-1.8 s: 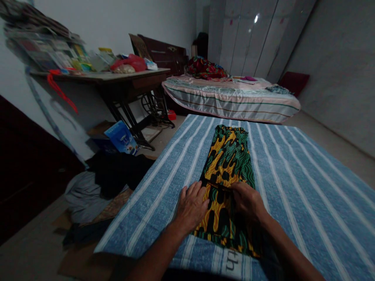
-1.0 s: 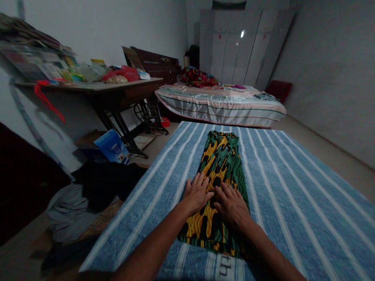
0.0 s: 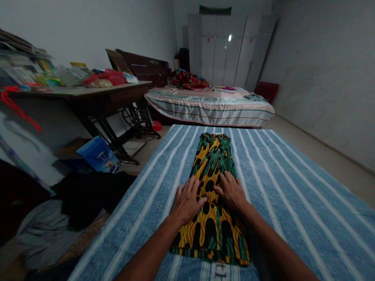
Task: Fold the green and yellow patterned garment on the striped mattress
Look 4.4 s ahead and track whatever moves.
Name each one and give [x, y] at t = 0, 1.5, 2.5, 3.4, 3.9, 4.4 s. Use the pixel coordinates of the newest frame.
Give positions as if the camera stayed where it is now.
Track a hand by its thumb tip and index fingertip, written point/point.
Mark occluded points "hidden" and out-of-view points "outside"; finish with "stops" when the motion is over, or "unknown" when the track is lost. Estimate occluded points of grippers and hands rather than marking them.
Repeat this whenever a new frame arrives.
left hand: [203, 198]/[198, 181] [192, 223]/[197, 205] [191, 258]/[200, 239] outside outside outside
right hand: [214, 186]/[220, 174] [223, 265]/[208, 241] [222, 261]/[210, 248] outside outside outside

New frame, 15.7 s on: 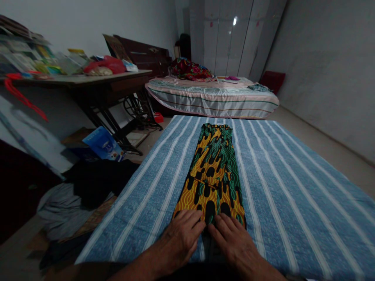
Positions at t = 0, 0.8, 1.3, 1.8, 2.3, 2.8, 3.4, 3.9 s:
left hand: [195, 236]/[207, 229] [198, 236]/[212, 221] [192, 231]/[211, 221] [196, 223]/[208, 220] [198, 228]/[207, 222] [196, 221]/[203, 220] [195, 217]/[202, 216] [194, 219]/[201, 218]
right hand: [214, 238]/[209, 227] [223, 222]/[213, 222] [221, 220]/[214, 221] [211, 231]/[210, 220] [213, 229]/[208, 223] [215, 218]/[213, 221] [216, 218]/[209, 205] [216, 214]/[210, 211]

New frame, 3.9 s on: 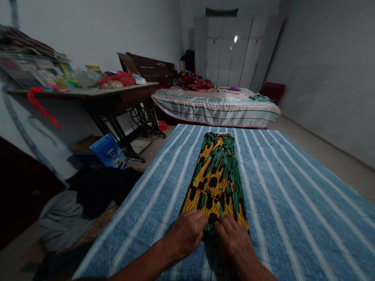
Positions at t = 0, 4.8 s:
green and yellow patterned garment: [216, 183] [216, 161]
left hand: [197, 232]/[204, 231] [205, 150]/[209, 153]
right hand: [220, 228]/[214, 224] [216, 146]/[216, 147]

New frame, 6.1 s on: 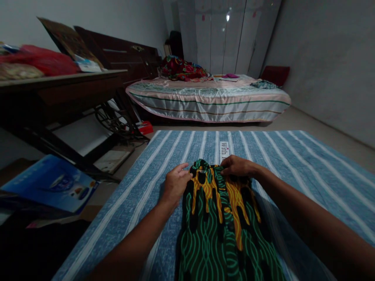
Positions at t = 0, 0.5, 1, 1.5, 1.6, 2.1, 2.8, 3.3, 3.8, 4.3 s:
green and yellow patterned garment: [226, 220] [226, 222] [226, 224] [225, 225] [225, 225] [225, 225] [226, 223] [227, 227] [229, 235] [229, 235]
left hand: [194, 174]/[191, 165] [191, 167]/[187, 160] [221, 202]/[223, 203] [245, 239]/[238, 207] [245, 239]/[238, 207] [242, 237]/[238, 208] [227, 205]/[220, 184] [229, 207]/[220, 184] [226, 213]/[219, 189] outside
right hand: [222, 175]/[223, 176] [221, 171]/[221, 173] [214, 165]/[213, 165] [195, 175]/[200, 172] [194, 173]/[200, 171] [198, 170]/[198, 170] [237, 172]/[239, 172] [245, 168]/[244, 167] [234, 199]/[230, 186] [227, 280]/[220, 246]

